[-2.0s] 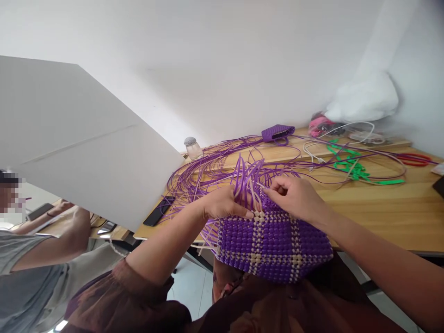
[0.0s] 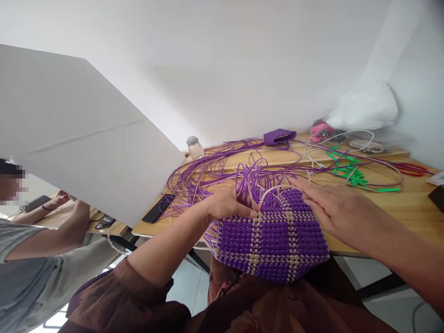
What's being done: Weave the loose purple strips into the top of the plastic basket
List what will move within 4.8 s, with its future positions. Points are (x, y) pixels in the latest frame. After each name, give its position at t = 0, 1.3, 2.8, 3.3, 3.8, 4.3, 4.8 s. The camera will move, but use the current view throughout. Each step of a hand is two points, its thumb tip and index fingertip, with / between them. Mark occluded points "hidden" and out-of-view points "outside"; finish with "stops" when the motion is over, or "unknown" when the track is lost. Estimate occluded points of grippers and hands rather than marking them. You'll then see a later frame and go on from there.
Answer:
purple woven plastic basket: (271, 239) (270, 244) (271, 242) (273, 242) (264, 245) stops
beige plastic strip: (277, 187) (277, 256) (281, 256) (275, 259) (260, 251) (256, 254) (256, 255)
right hand: (307, 198)/(290, 181) (261, 207)/(254, 208) (258, 203)/(252, 205) (263, 206)/(256, 204) (258, 207)/(251, 208) (252, 203)/(246, 201) (255, 210)/(251, 219)

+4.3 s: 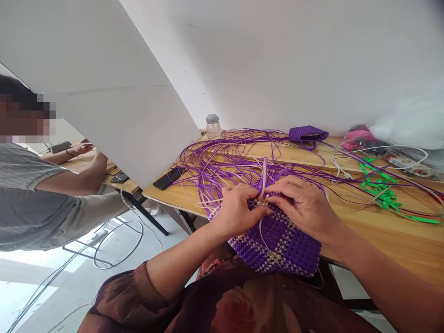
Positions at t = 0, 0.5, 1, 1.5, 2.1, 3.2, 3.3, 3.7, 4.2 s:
beige plastic strip: (265, 244) (266, 245) (262, 243) (267, 240) (271, 239) (275, 238) (276, 238) (272, 243) (326, 228)
left hand: (272, 211)/(264, 207) (272, 208)/(263, 210) (271, 210)/(263, 209) (268, 201)/(262, 205) (266, 199)/(259, 207) (268, 199)/(263, 204) (267, 198)/(263, 204) (268, 199)/(263, 207) (273, 201)/(263, 209)
right hand: (272, 195)/(265, 191) (277, 203)/(269, 210) (282, 197)/(270, 200) (277, 207)/(271, 209) (273, 200)/(264, 195) (272, 204)/(273, 210) (273, 208)/(274, 216) (278, 223)/(264, 221) (267, 190)/(269, 195)

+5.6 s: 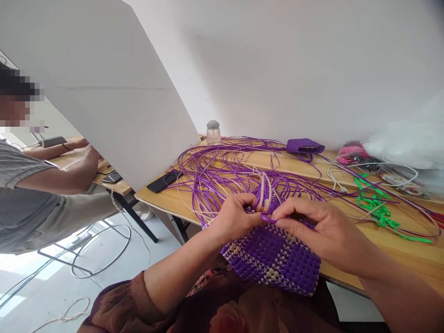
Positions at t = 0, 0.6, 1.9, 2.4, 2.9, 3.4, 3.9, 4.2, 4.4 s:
purple woven plastic basket: (272, 253) (273, 254) (278, 253) (279, 252) (285, 249) (277, 250) stops
beige plastic strip: (269, 190) (268, 191) hidden hidden (265, 200) (275, 195) (269, 223) (267, 227) (266, 225)
purple plastic strip: (268, 218) (276, 218) (245, 206) (271, 231) (236, 232) (217, 244) (216, 247) (215, 251) (235, 243)
left hand: (270, 218)/(261, 218) (272, 218)/(259, 218) (276, 217)/(269, 217) (276, 217)/(272, 213) (277, 207)/(263, 206) (271, 204)/(259, 206) (266, 205)/(258, 208) (264, 209)/(260, 212) (267, 211)/(261, 210)
right hand: (278, 224)/(277, 230) (280, 216)/(279, 219) (277, 183)/(266, 189) (250, 199)/(253, 207) (263, 181)/(260, 190) (268, 222)/(267, 222) (274, 239)/(274, 243) (270, 237)/(274, 252) (272, 236)/(275, 250)

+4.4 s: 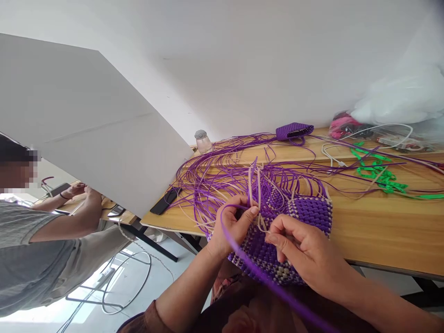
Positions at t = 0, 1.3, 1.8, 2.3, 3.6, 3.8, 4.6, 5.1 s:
beige plastic strip: (262, 222) (304, 142) (261, 176) hidden (287, 255) (282, 254) (264, 244) (262, 246)
purple plastic strip: (236, 248) (235, 249) (243, 243) hidden (336, 228) (352, 231) (254, 188) (254, 192)
left hand: (260, 208)/(256, 208) (259, 214)/(259, 208) (261, 212)/(257, 208) (256, 211)/(255, 210) (264, 209)/(257, 213) (264, 208)/(258, 211) (268, 213)/(258, 213) (270, 215)/(264, 212)
right hand: (269, 232)/(276, 246) (285, 153)/(288, 165) (262, 185)/(257, 189) (259, 205)/(250, 202) (267, 205)/(255, 191) (264, 212)/(256, 190) (255, 200)/(259, 202) (244, 199)/(258, 199)

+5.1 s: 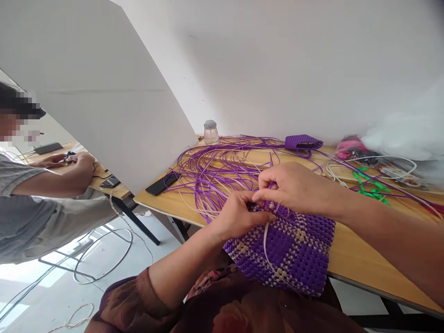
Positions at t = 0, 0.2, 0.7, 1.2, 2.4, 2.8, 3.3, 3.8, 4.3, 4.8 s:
beige plastic strip: (266, 246) (262, 243) (264, 244) (264, 245) (265, 243) (263, 242) (262, 241) (265, 237) (276, 185) (281, 184)
purple plastic strip: (266, 192) (264, 192) (331, 157) (266, 196) hidden hidden hidden hidden hidden (283, 218)
left hand: (279, 218)/(271, 214) (274, 216)/(263, 212) (276, 218)/(266, 213) (275, 216)/(262, 211) (271, 208)/(264, 211) (271, 204)/(260, 211) (272, 204)/(260, 210) (272, 203)/(261, 214) (273, 207)/(259, 212) (276, 210)/(260, 214)
right hand: (255, 197)/(270, 200) (265, 189)/(269, 192) (277, 203)/(272, 205) (270, 199)/(279, 203) (278, 211)/(280, 223) (279, 216)/(267, 213) (270, 262)/(257, 260) (269, 198)/(271, 207) (281, 181)/(281, 197) (292, 221)/(288, 224)

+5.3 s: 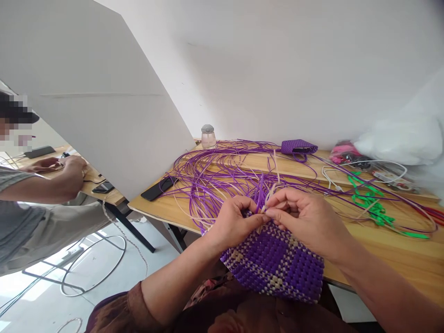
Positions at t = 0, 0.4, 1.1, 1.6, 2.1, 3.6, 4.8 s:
purple woven plastic basket: (273, 259) (272, 258) (276, 255) (275, 257) (275, 254) (279, 252) (279, 253)
beige plastic strip: (273, 189) (272, 175) (274, 189) (266, 204) (257, 221) (261, 220) (263, 218)
purple plastic strip: (262, 196) (260, 189) (291, 107) (269, 152) (241, 236) (221, 243) (228, 244)
left hand: (272, 217)/(256, 221) (266, 216)/(255, 220) (269, 213)/(255, 217) (269, 215)/(261, 217) (264, 208)/(258, 212) (267, 208)/(254, 209) (267, 210)/(253, 210)
right hand: (268, 210)/(267, 209) (265, 208)/(264, 214) (293, 137)/(277, 144) (246, 201)/(251, 207) (242, 200)/(243, 205) (267, 205)/(272, 212) (271, 208)/(261, 209)

